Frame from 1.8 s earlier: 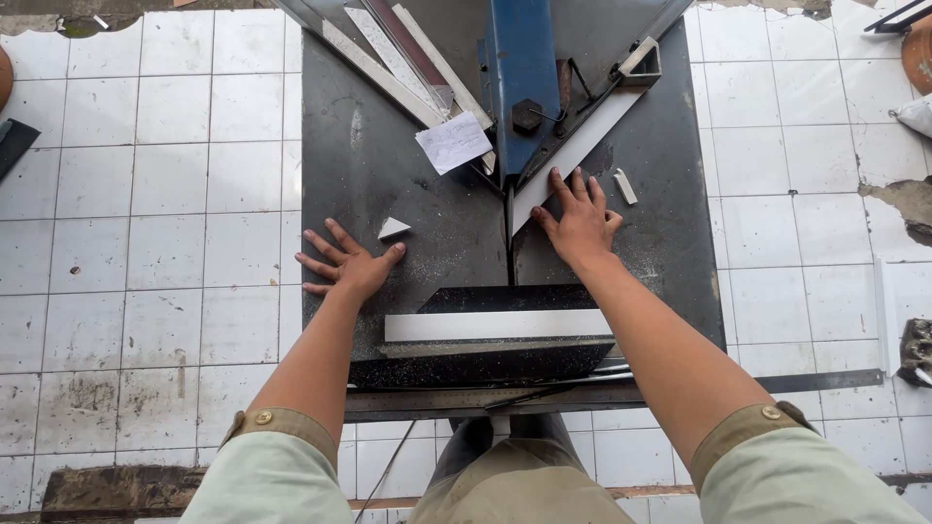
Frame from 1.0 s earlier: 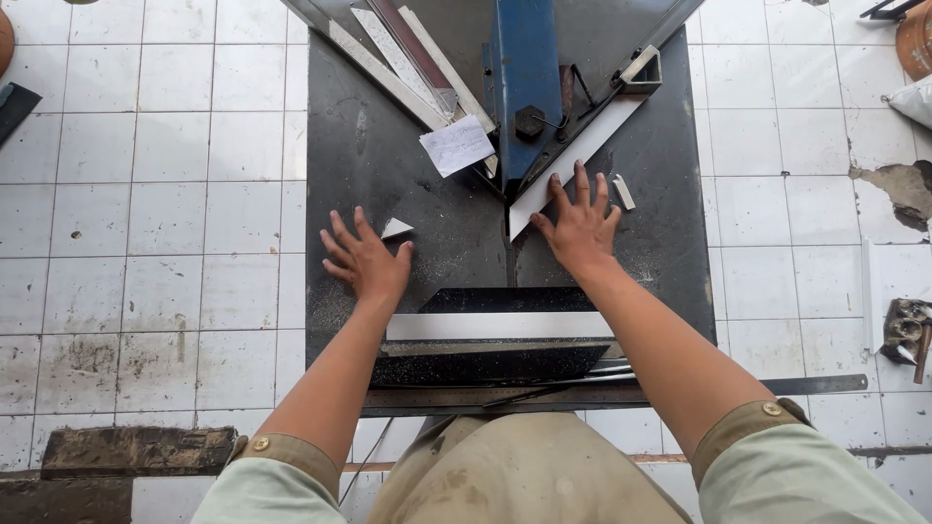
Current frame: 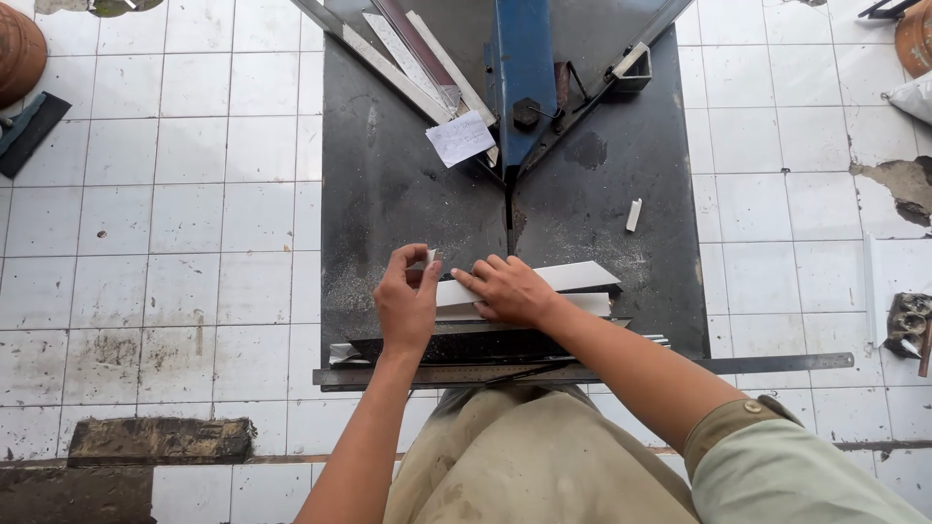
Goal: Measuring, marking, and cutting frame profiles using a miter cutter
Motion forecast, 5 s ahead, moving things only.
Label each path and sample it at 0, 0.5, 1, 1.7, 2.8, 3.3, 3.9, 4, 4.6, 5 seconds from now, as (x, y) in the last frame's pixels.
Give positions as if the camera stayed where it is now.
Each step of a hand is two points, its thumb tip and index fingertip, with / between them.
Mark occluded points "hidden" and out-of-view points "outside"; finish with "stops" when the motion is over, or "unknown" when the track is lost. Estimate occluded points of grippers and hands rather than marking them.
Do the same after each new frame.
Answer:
white frame profile strip: (524, 284) (499, 291) (499, 291) (499, 291) (507, 287) (506, 286) (494, 288) (494, 287) (509, 283) (512, 283)
white frame profile strip: (561, 306) (561, 306) (561, 306) (561, 306) (561, 306) (561, 306) (561, 306) (561, 306) (497, 322) (500, 323)
left hand: (435, 262)/(424, 249) (634, 268)/(624, 245) (839, 158)/(790, 153) (773, 152)/(749, 176) (478, 326)/(479, 313) (433, 319)/(422, 289) (414, 330)/(404, 299) (411, 328)/(404, 302) (410, 336)/(405, 318) (408, 344)/(406, 310)
right hand: (477, 303)/(457, 272) (618, 234)/(600, 228) (733, 193)/(722, 197) (760, 110)/(738, 117) (563, 315)/(560, 303) (577, 301)/(564, 278) (542, 308)/(531, 280) (545, 302)/(532, 278) (521, 322)/(511, 298) (519, 323)/(509, 299)

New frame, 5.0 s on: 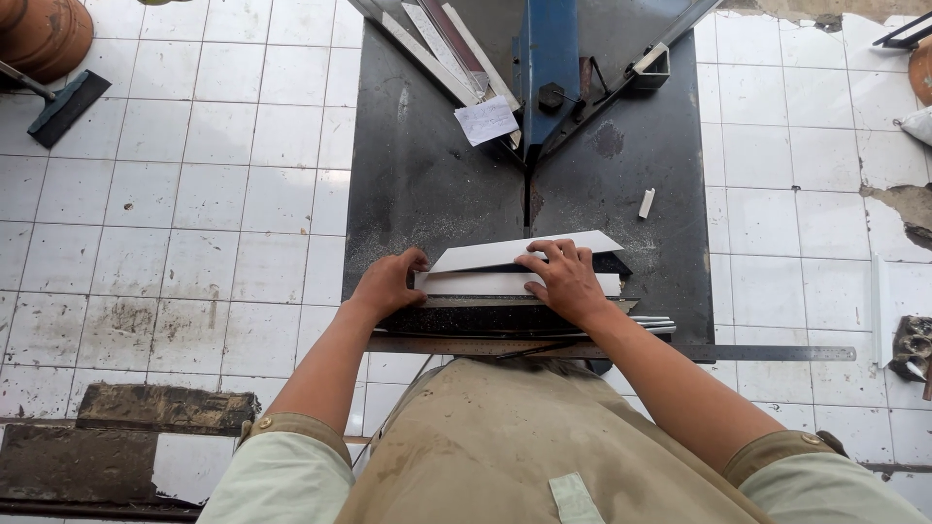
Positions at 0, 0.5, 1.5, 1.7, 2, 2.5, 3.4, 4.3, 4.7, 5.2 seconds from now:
white frame profile strip: (526, 249) (524, 249) (515, 242) (515, 242) (521, 245) (503, 277) (520, 261) stops
white frame profile strip: (513, 284) (506, 284) (519, 159) (495, 190) (450, 238) (431, 240) (461, 170) (466, 127) stops
left hand: (423, 299)/(423, 267) (423, 299)/(424, 263) (490, 175)/(485, 157) (522, 202)/(493, 170) (472, 244)/(463, 215) (444, 252)/(445, 222) (473, 197)/(479, 172) (496, 205)/(493, 152) (496, 206)/(497, 154) (495, 205)/(500, 157)
right hand: (531, 286)/(523, 262) (517, 279)/(506, 260) (511, 176)/(520, 174) (517, 192)/(506, 207) (549, 265)/(533, 239) (541, 292)/(528, 265) (543, 255)/(546, 225) (570, 190)/(586, 164) stops

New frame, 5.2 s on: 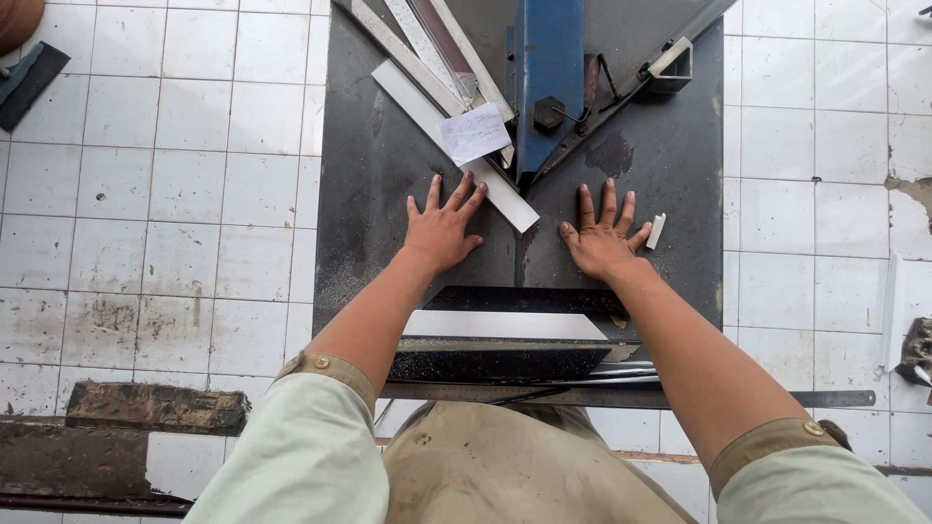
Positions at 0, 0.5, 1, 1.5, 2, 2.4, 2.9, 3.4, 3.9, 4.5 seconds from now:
white frame profile strip: (454, 146) (458, 106) (458, 126) (452, 129) (451, 138) (454, 139) (454, 139) (454, 139) (454, 139) (454, 167)
small narrow white offcut: (655, 230) (655, 230) (655, 230) (655, 230) (649, 213) (695, 206) (736, 164) hidden hidden hidden
white triangular offcut: hidden (534, 182) (534, 182) (534, 207) (663, 207) (771, 207) (837, 139) hidden hidden hidden
left hand: (478, 242)/(484, 186) (472, 197)/(485, 144) (474, 217)/(486, 165) (472, 224)/(484, 173) (501, 238)/(507, 195) (664, 252)/(666, 255) (822, 165)/(818, 208) (799, 176)/(792, 201) (579, 204)/(587, 198) (498, 237)/(505, 201)
right hand: (563, 223)/(584, 188) (565, 179)/(586, 146) (567, 201)/(587, 168) (513, 228)/(533, 193) (647, 221)/(655, 198) (718, 209)/(723, 191) (776, 153)/(770, 146) (744, 125)/(742, 130) (738, 125)/(668, 126) (518, 258)/(531, 212)

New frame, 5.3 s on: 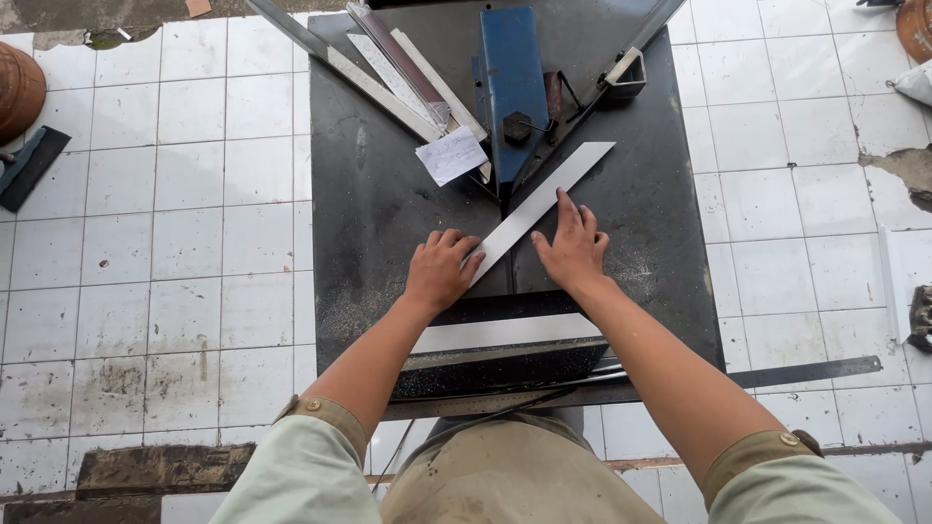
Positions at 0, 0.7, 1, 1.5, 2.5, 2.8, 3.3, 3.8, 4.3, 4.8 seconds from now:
white frame profile strip: (529, 215) (537, 198) (538, 198) (543, 191) (558, 172) (559, 174) (560, 167) (558, 138) (560, 173) (563, 175)
white triangular offcut: hidden hidden hidden hidden hidden hidden hidden (496, 200) (496, 200) (490, 245)
left hand: (480, 256)/(476, 242) (458, 232)/(414, 198) (459, 232)/(416, 197) (460, 229)/(416, 196) (459, 229)/(415, 195) (460, 229)/(416, 195) (460, 221)/(417, 189) (459, 191)/(415, 160) (460, 229)/(416, 195) (495, 265)/(478, 245)
right hand: (536, 236)/(559, 192) (531, 219)/(553, 180) (537, 218)/(554, 182) (538, 204)/(557, 171) (547, 188)/(572, 149) (548, 189)/(573, 148) (547, 182)/(573, 143) (541, 151)/(568, 114) (545, 189)/(572, 151) (541, 202)/(566, 164)

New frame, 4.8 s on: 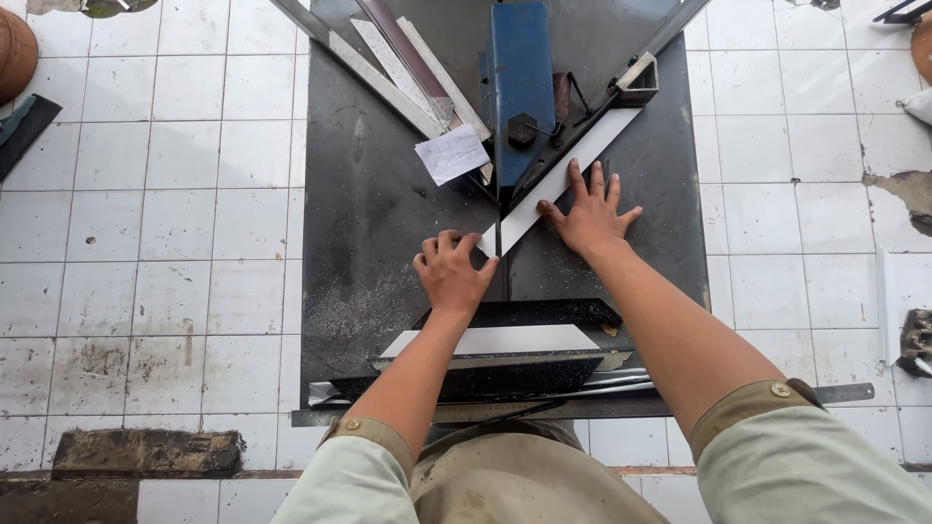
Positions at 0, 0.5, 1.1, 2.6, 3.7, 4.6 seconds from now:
white frame profile strip: (492, 341) (492, 341) (492, 341) (492, 341) (471, 334) (468, 326)
white frame profile strip: (568, 173) (571, 188) (571, 188) (555, 252) (392, 379) (408, 355)
white triangular offcut: (488, 242) (539, 233) (764, 199) hidden hidden hidden
left hand: (492, 263)/(475, 242) (544, 265)/(532, 241) (766, 209)/(777, 255) (442, 332)/(457, 333) (385, 374)/(391, 373) (408, 346)/(409, 343)
right hand: (544, 201)/(572, 163) (529, 231)/(515, 229) (767, 192)/(759, 200) (610, 266)/(605, 235) (523, 335)/(512, 313) (508, 343)/(506, 333)

